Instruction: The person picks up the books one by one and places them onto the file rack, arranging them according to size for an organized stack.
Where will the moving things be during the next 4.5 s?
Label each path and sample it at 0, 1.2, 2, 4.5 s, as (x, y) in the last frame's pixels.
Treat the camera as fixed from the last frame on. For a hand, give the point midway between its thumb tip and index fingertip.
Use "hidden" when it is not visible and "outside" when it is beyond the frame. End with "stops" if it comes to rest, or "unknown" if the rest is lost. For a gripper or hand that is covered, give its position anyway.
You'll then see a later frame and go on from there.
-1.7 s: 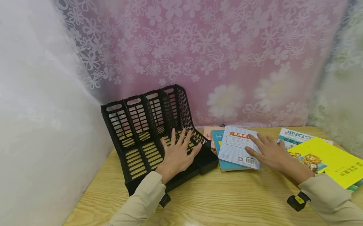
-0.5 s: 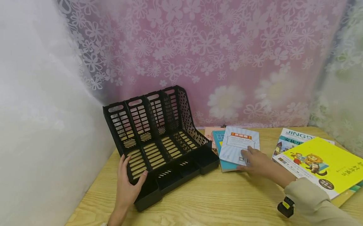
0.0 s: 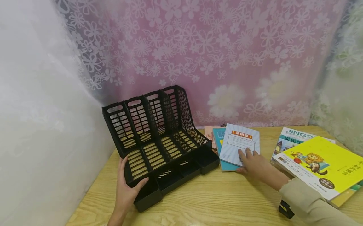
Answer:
small pale blue-white book with red and yellow title: (240, 145) (240, 145) (247, 146) (233, 121)
left hand: (142, 166) (139, 171) (140, 173) (137, 176)
right hand: (241, 161) (232, 151) (233, 148) (240, 113)

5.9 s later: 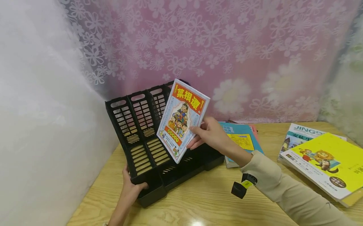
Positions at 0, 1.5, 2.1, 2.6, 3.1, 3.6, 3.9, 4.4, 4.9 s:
small pale blue-white book with red and yellow title: (183, 121) (166, 127) (163, 129) (161, 128) stops
right hand: (191, 122) (173, 131) (172, 132) (169, 131) (168, 131) (166, 131) (167, 132) (167, 133) (199, 121)

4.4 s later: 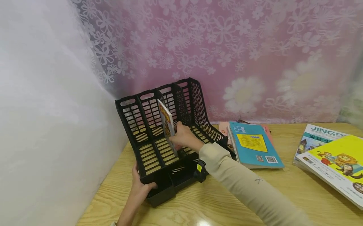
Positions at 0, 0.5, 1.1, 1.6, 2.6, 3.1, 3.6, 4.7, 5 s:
turquoise and yellow workbook: (254, 144) (254, 144) (254, 144) (256, 145) (268, 148) (269, 149) (269, 143) (236, 119) (230, 117)
right hand: (176, 132) (209, 121) (236, 139) (236, 143) (244, 146) (246, 146) (251, 137) (244, 119) (238, 119)

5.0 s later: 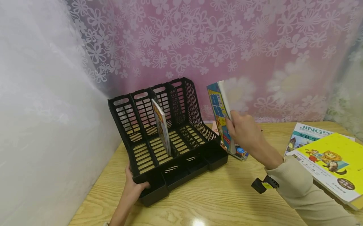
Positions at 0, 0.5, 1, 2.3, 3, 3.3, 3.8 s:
turquoise and yellow workbook: (222, 117) (214, 115) (179, 126) (162, 127) (161, 126) stops
right hand: (230, 119) (224, 118) (191, 134) (169, 128) (170, 130) (170, 130) (170, 137)

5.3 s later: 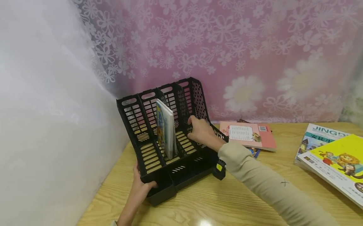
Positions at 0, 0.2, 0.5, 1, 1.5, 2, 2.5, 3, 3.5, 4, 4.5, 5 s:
pink illustrated book: (247, 135) (247, 135) (247, 135) (246, 133) (249, 134) (249, 131) (246, 115) (240, 112) (208, 97) (178, 92) (168, 107) (167, 127)
right hand: (193, 128) (214, 127) (244, 134) (256, 143) (257, 141) (254, 140) (258, 127) (248, 117) (212, 110) (181, 105) (179, 120) (180, 135)

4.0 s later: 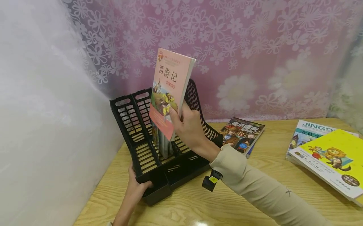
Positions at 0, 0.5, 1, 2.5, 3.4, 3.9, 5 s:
pink illustrated book: (171, 93) (163, 107) (163, 127) (160, 125) (158, 130) stops
right hand: (175, 105) (173, 120) (175, 135) (169, 137) (168, 143) (173, 141) (251, 140)

